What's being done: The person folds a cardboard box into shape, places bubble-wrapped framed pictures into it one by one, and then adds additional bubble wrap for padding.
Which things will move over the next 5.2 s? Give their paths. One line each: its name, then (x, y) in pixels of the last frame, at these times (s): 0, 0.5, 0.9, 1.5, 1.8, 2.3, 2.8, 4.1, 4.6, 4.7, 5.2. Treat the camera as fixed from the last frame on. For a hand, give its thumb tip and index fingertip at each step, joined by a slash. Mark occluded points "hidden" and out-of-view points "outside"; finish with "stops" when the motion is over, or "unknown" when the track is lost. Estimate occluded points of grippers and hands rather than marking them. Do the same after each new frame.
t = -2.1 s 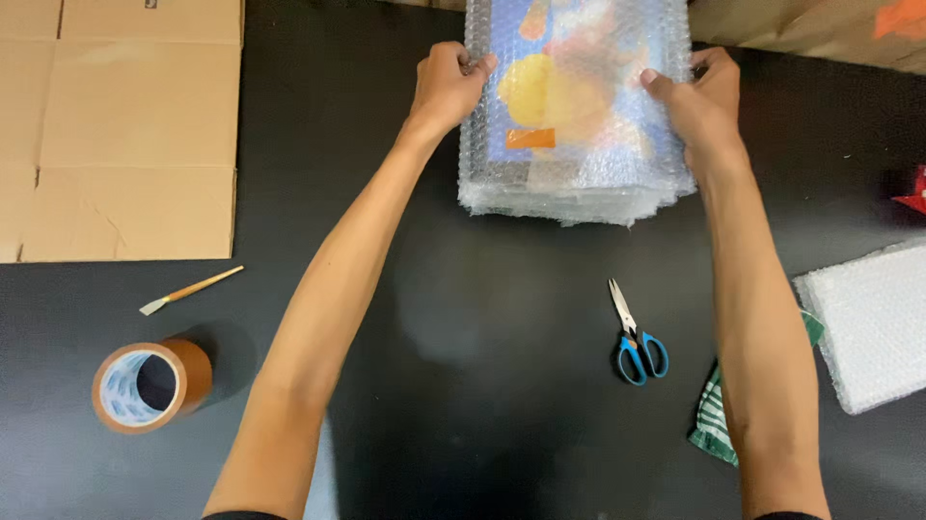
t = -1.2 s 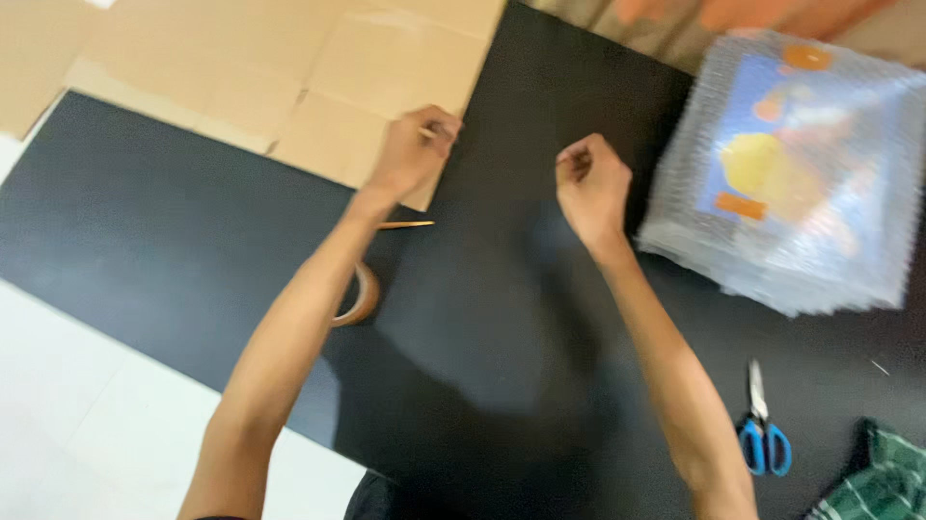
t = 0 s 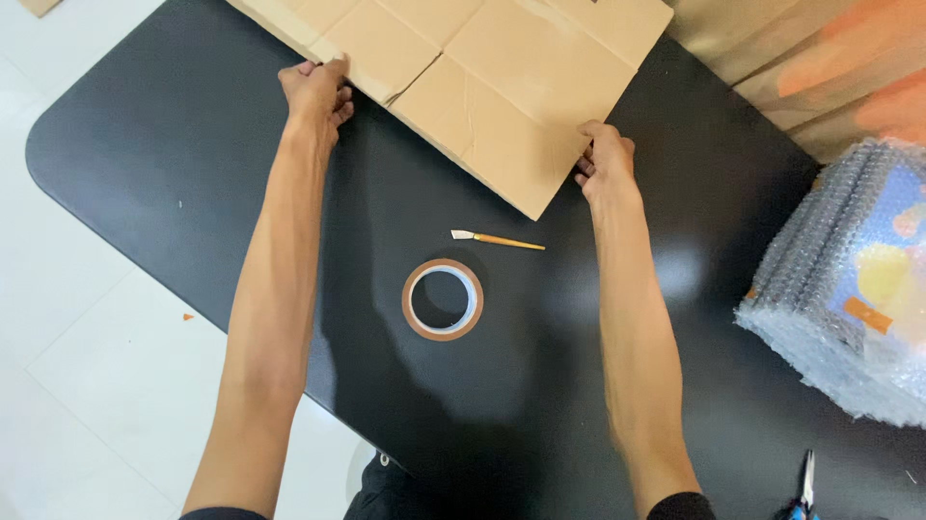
brown cardboard box: (456, 58) (500, 31) (592, 31) (696, 201) (673, 219) (705, 261) (703, 265) (669, 168) (669, 175) (673, 171) (675, 180)
left hand: (342, 54)/(312, 68) outside outside outside outside outside outside outside (890, 4)/outside (861, 32)/outside (809, 11)/(832, 29)
right hand: (580, 132)/(591, 138) (701, 106)/(686, 78) outside/(910, 241) outside outside outside outside outside outside outside outside

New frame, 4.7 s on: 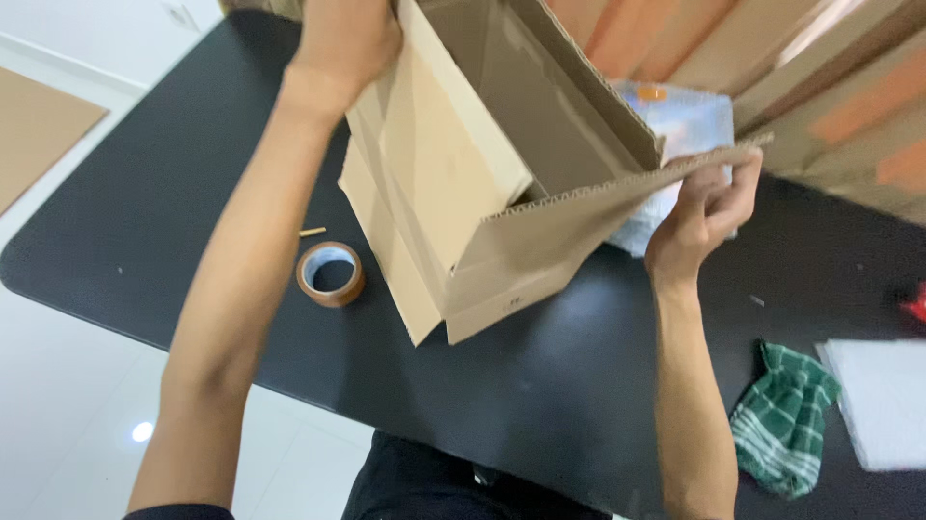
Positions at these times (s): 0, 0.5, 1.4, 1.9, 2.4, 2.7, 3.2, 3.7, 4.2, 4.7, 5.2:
brown cardboard box: (485, 159) (495, 165) (495, 158) (498, 157) (486, 139) (532, 112) (568, 100) (496, 134) (435, 177) (460, 144) (462, 166)
left hand: (373, 19)/(400, 10) (362, 20)/(367, 22) (358, 14)/(372, 7) (375, 33)/(401, 12) (355, 302)/(334, 275) (373, 253)/(359, 221) (357, 64)/(341, 34) (403, 203)/(421, 194) (481, 251)/(502, 257) (428, 266)/(460, 288) (451, 199)/(411, 194)
right hand: (707, 170)/(700, 172) (694, 195)/(692, 177) (697, 187)/(696, 175) (691, 169)/(688, 166) (734, 21)/(731, 23) (772, 83)/(763, 57) (686, 215)/(679, 180) (498, 286)/(491, 278) (560, 275)/(579, 241) (581, 224)/(582, 232) (682, 178)/(684, 168)

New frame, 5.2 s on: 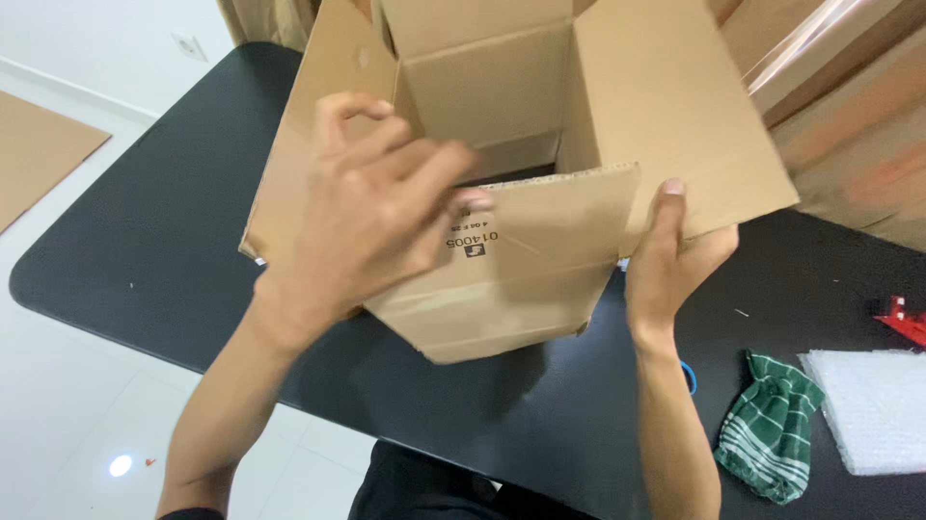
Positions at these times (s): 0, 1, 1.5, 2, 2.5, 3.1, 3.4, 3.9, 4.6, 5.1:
brown cardboard box: (492, 173) (486, 190) (491, 192) (492, 193) (493, 191) (506, 189) (507, 178) (507, 177) (512, 203) (512, 203)
left hand: (493, 195)/(458, 192) (473, 177)/(443, 163) (476, 183)/(460, 173) (479, 137)/(465, 138) (400, 145)/(385, 103) (517, 279)/(522, 242) (519, 272)/(527, 245) (516, 268)/(526, 235) (521, 85)/(508, 69) (508, 78)/(503, 85)
right hand: (678, 187)/(679, 179) (618, 230)/(602, 183) (541, 272)/(550, 219) (537, 272)/(551, 222) (547, 260)/(555, 219) (554, 239)/(548, 227) (551, 25)/outside (549, 44)/(550, 45) (555, 52)/(553, 53) (546, 95)/(550, 81)

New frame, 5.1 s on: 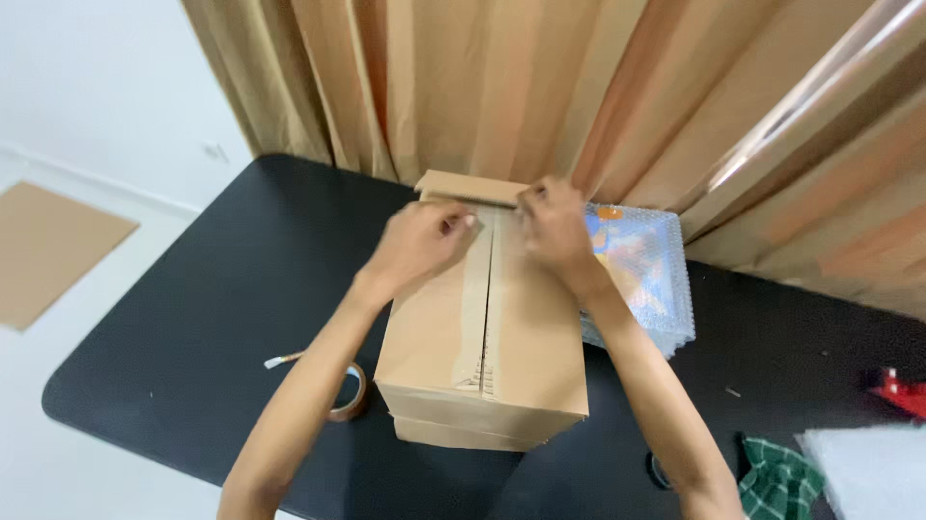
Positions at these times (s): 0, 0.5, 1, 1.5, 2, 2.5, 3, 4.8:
brown cardboard box: (486, 311) (479, 307) (483, 303) (477, 300) (485, 299) (482, 298) (472, 298) (447, 285)
left hand: (473, 217)/(471, 218) (483, 191)/(479, 187) (477, 211)/(485, 187) (473, 214)/(496, 203) (511, 326)/(502, 318) (489, 325)/(496, 298) (504, 334)/(501, 317) (482, 298)/(496, 296)
right hand: (513, 213)/(516, 201) (489, 233)/(530, 193) (501, 202)/(529, 173) (474, 332)/(466, 332) (512, 298)/(512, 316) (610, 253)/(589, 286) (570, 238)/(558, 276) (531, 230)/(556, 226)

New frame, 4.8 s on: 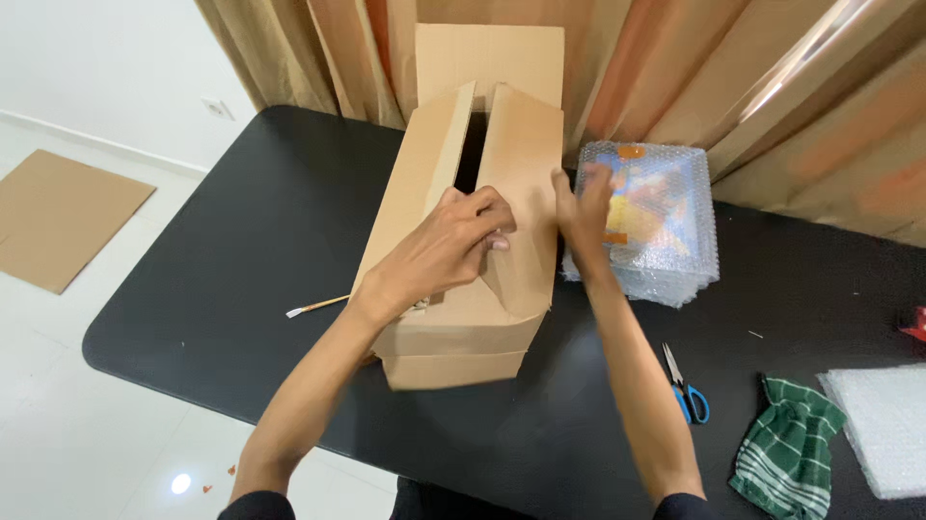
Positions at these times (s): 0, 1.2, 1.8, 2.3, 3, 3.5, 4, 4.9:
left hand: (503, 238)/(517, 235) (462, 235)/(458, 211) (419, 161)/(401, 133) (393, 153)/(382, 141) (434, 131)/(432, 130) (427, 119)/(415, 129) (424, 131)/(424, 135) (405, 118)/(417, 118)
right hand: (551, 173)/(578, 168) (530, 221)/(532, 201) (477, 98)/(496, 56) (456, 98)/(459, 96) (471, 167)/(472, 160) (440, 162)/(451, 153) (423, 146)/(424, 135) (422, 126)/(429, 129)

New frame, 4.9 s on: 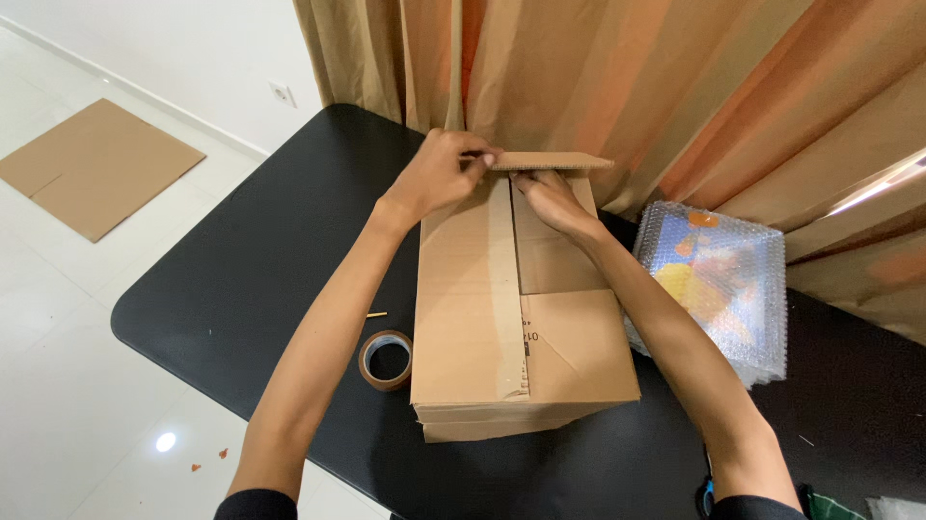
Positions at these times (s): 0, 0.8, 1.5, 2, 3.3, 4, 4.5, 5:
brown cardboard box: (521, 293) (523, 297) (510, 306) (502, 309) (507, 316) (515, 323) (511, 329) (503, 332)
left hand: (493, 163)/(504, 163) (497, 190)/(486, 182) (509, 186)/(511, 195) (485, 177)/(496, 177) (502, 169)/(520, 168) (483, 175)/(493, 173) (481, 195)/(494, 192) (489, 223)/(497, 223)
right hand: (507, 172)/(508, 172) (543, 174)/(529, 166) (554, 170)/(540, 169) (566, 167)/(555, 161) (524, 220)/(530, 225) (531, 209)/(537, 206) (582, 209)/(590, 213) (568, 207)/(577, 215)

